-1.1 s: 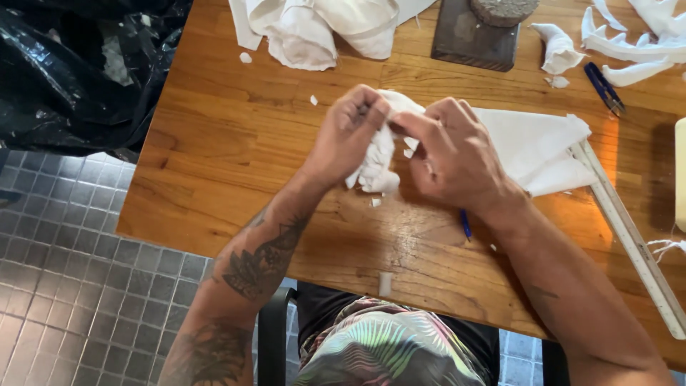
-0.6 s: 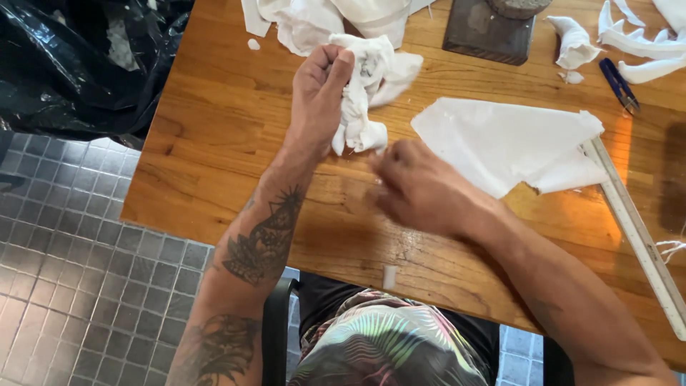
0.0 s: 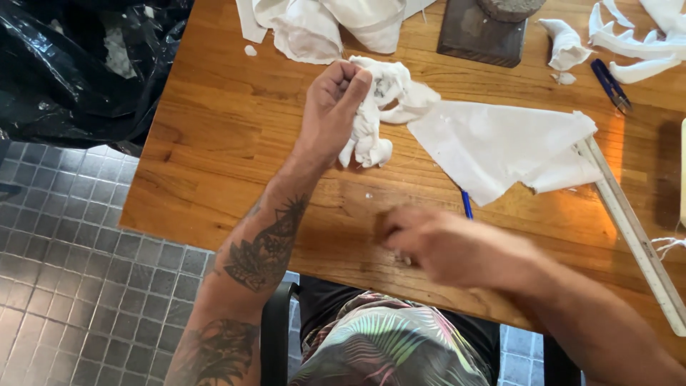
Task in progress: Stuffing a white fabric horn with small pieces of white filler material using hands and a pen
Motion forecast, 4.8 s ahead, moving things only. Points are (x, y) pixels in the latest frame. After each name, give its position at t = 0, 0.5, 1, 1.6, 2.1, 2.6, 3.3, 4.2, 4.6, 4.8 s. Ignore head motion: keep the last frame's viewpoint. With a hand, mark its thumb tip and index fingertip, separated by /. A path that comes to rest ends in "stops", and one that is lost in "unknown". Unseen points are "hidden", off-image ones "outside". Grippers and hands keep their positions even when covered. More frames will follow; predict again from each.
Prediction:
white fabric horn piece: (377, 107) (398, 145) (408, 147) (410, 150) (405, 137) (413, 135) (421, 135) (406, 152) (401, 142) (400, 147)
left hand: (368, 73)/(364, 89) (397, 106)/(402, 112) (408, 117)/(406, 126) (407, 118)/(409, 124) (406, 111)/(407, 117) (418, 132)/(418, 130) (420, 140)/(419, 140) (410, 111)/(417, 112) (400, 102)/(406, 93) (400, 112)/(386, 110)
right hand: (397, 253)/(387, 254) (406, 122)/(411, 113) (409, 129)/(417, 117) (422, 126)/(431, 113) (420, 122)/(425, 101) (417, 135)/(419, 102) (431, 120)/(441, 103) (409, 139)/(403, 140) (416, 132)/(409, 123) (414, 130)/(402, 130)

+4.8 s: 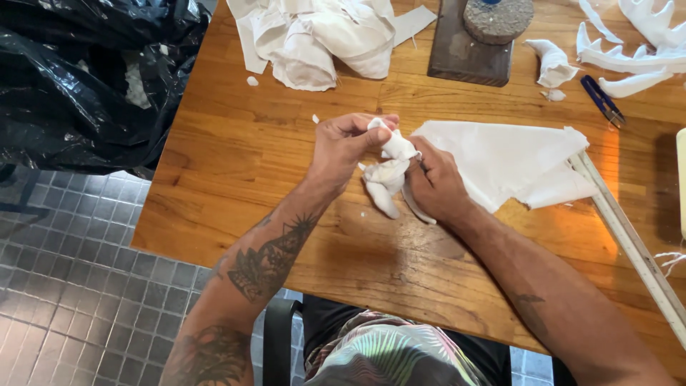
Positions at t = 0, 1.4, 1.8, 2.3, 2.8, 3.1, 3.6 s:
white fabric horn piece: (392, 166) (401, 172) (408, 162) (402, 161) (388, 128) (390, 110) (396, 133)
left hand: (390, 133)/(378, 131) (402, 134)/(401, 135) (409, 130)/(420, 129) (398, 128)/(394, 142) (375, 112)/(369, 116) (372, 106)/(375, 118) (388, 123)/(389, 111)
right hand: (405, 149)/(394, 149) (393, 159)/(394, 158) (411, 141)/(414, 156) (416, 144)/(420, 141) (388, 169)/(397, 145) (398, 142)/(411, 119) (400, 165)/(400, 147)

